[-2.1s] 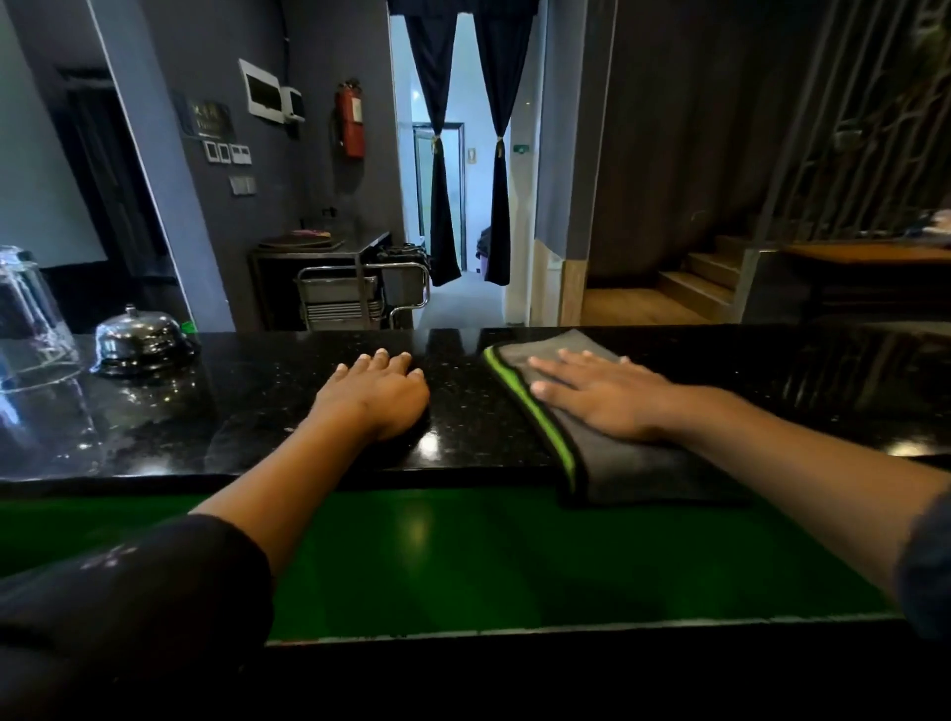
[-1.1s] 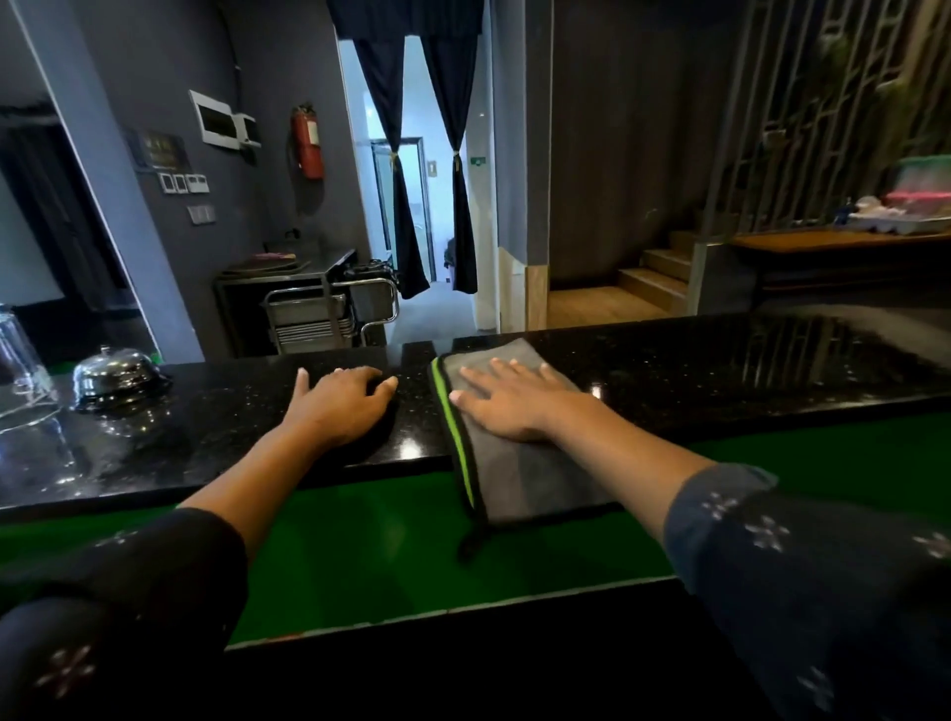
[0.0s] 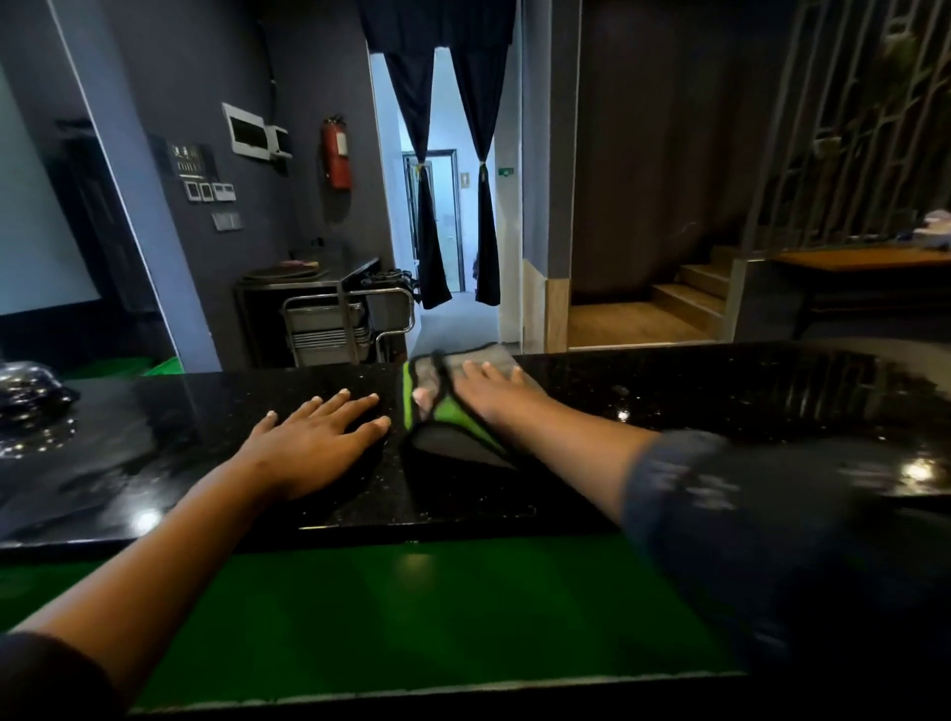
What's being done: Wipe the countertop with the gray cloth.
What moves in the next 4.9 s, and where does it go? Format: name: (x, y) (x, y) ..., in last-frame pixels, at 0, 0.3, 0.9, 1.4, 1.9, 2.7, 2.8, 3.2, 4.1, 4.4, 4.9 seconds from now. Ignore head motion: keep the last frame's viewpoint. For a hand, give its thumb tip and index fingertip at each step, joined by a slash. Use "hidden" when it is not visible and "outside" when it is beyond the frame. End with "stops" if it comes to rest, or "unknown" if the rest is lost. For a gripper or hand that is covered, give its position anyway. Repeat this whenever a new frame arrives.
gray cloth with green trim: (468, 407) (537, 400) (606, 494) (512, 524) (458, 419) (595, 501) (617, 480) (626, 450) (648, 470) (647, 457) (575, 411)
left hand: (382, 419)/(378, 386) (385, 423)/(376, 392) (381, 421)/(374, 394) (379, 415)/(377, 388) (374, 416)/(374, 389) (380, 418)/(375, 394) (380, 418)/(375, 387) (505, 404)/(488, 380) (523, 384)/(493, 351) (741, 419)/(667, 384) (639, 403)/(605, 371)
right hand: (439, 391)/(455, 362) (494, 361)/(508, 351) (527, 455)/(522, 412) (405, 455)/(423, 412) (397, 399)/(432, 370) (490, 440)/(491, 403) (537, 437)/(528, 403) (550, 407)/(548, 377) (588, 418)/(556, 397) (711, 372)/(681, 367) (715, 389)/(688, 370)

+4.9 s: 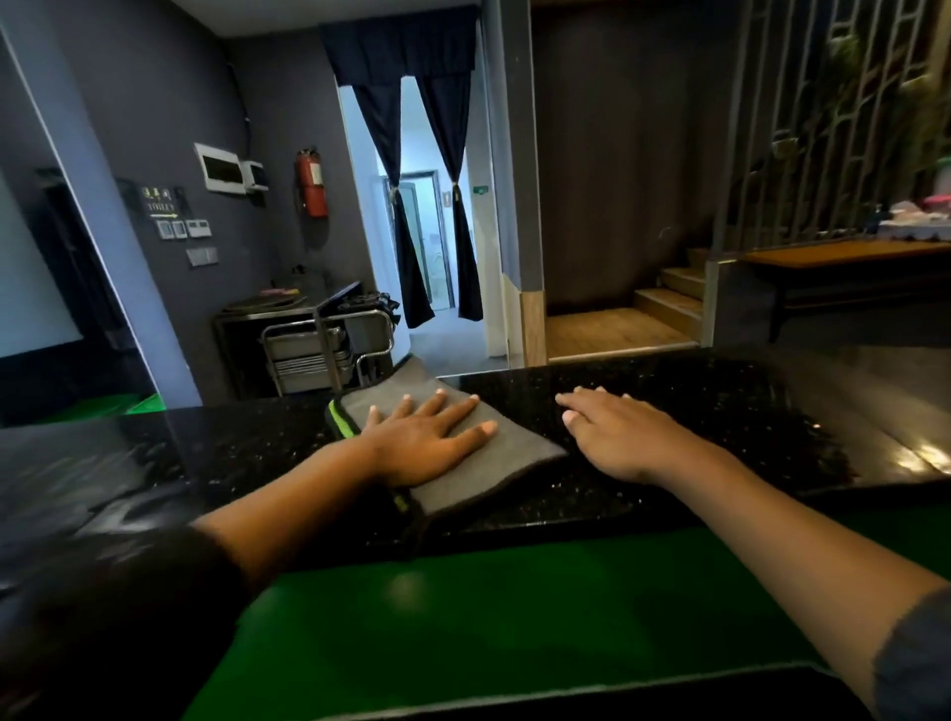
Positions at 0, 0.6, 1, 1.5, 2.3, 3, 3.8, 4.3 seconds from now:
gray cloth with green trim: (438, 437) (435, 433) (396, 431) (488, 487) (296, 515) (427, 514) (544, 400) (462, 482)
left hand: (489, 427)/(478, 395) (499, 417)/(478, 391) (450, 415)/(430, 390) (523, 472)/(532, 422) (325, 488)/(340, 443) (452, 481)/(455, 447) (318, 447)/(324, 417) (312, 448)/(320, 420)
right hand: (565, 408)/(554, 390) (558, 414)/(548, 392) (561, 414)/(547, 393) (557, 360)/(551, 383) (444, 465)/(454, 429) (424, 439)/(414, 426) (498, 374)/(504, 362) (384, 449)/(384, 422)

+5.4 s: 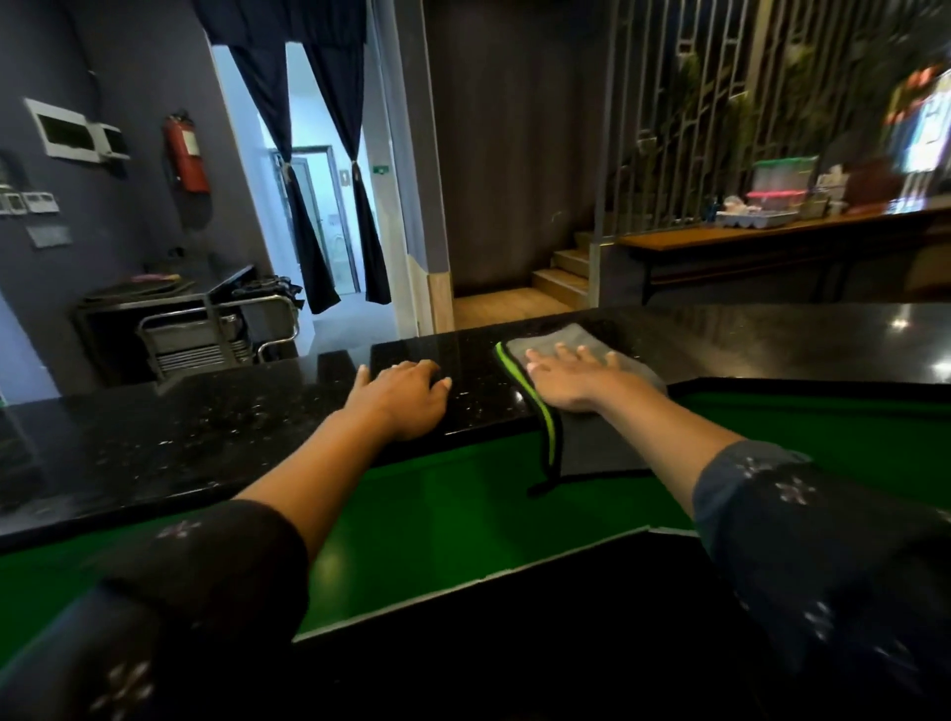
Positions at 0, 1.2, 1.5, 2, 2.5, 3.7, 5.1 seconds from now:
gray cloth with green trim: (587, 401) (632, 387) (524, 356) (594, 335) (624, 372) (537, 415) (460, 390)
left hand: (450, 376)/(437, 364) (475, 369)/(463, 352) (475, 367)/(465, 348) (475, 367)/(465, 347) (478, 370)/(467, 351) (336, 386)/(317, 361) (180, 433)/(171, 412)
right hand: (530, 362)/(528, 348) (575, 354)/(559, 344) (488, 335)/(487, 324) (562, 313)/(566, 307) (585, 347)/(569, 334) (476, 387)/(465, 368) (412, 361)/(415, 350)

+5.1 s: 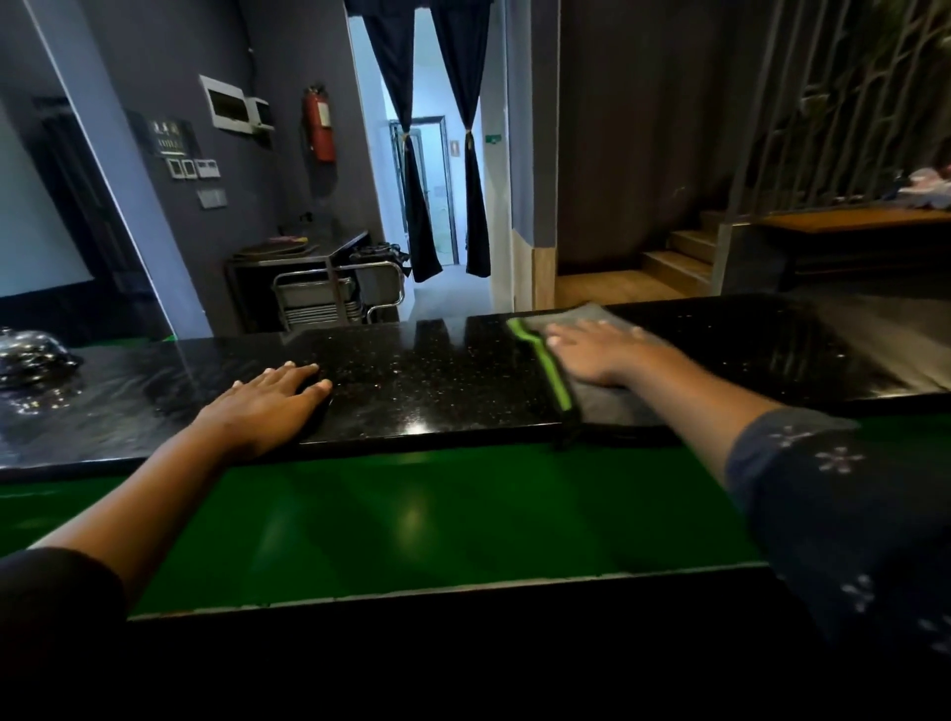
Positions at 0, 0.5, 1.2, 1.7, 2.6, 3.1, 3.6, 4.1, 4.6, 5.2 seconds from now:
gray cloth with green trim: (597, 372) (400, 429) (366, 367) (338, 410) (238, 376) (234, 419) (70, 449) (267, 391) (240, 452) (202, 464)
left hand: (326, 382)/(316, 361) (312, 380)/(313, 361) (169, 395)/(167, 372) (97, 393)/(112, 371) outside/(47, 372) outside outside outside (38, 416)/(53, 404) (138, 474)/(172, 406)
right hand: (550, 334)/(549, 323) (326, 389)/(342, 361) (303, 346)/(333, 326) (263, 382)/(288, 360) (169, 356)/(209, 342) (147, 388)/(179, 366) outside/(18, 390) (198, 363)/(245, 346) (177, 381)/(237, 354) (224, 468)/(255, 393)

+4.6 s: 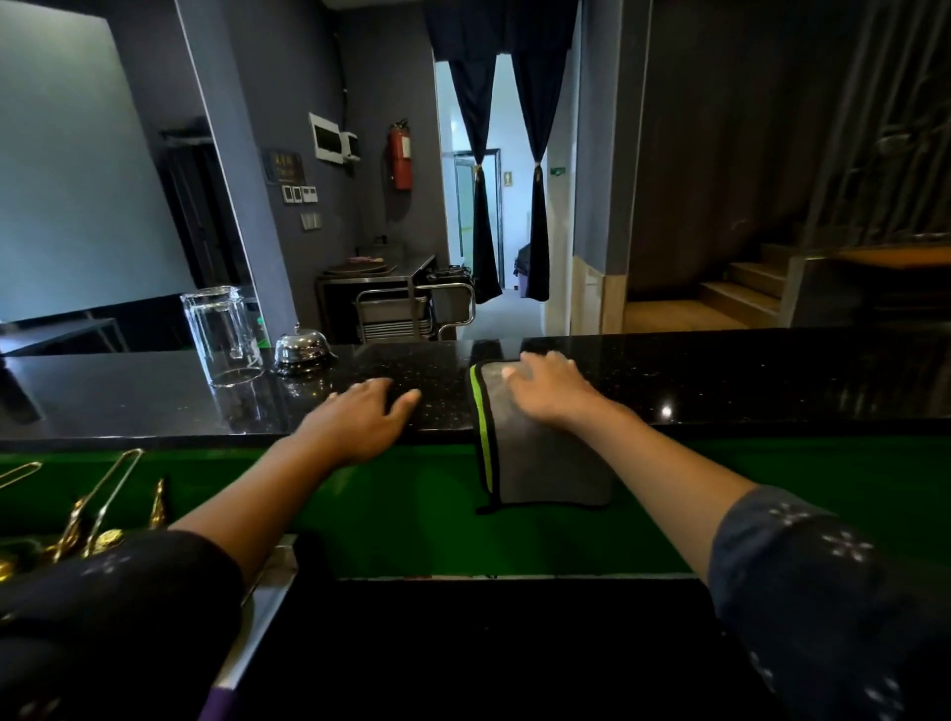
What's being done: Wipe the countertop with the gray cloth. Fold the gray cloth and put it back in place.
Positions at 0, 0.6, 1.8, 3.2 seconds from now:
gray cloth with green trim: (538, 434) (547, 438) (556, 438) (381, 498)
left hand: (416, 393)/(388, 386) (530, 439)/(505, 392) (514, 402)/(515, 389) (309, 456)/(275, 451)
right hand: (503, 372)/(521, 354) (576, 442)/(568, 385) (604, 401)/(607, 390) (415, 403)/(433, 413)

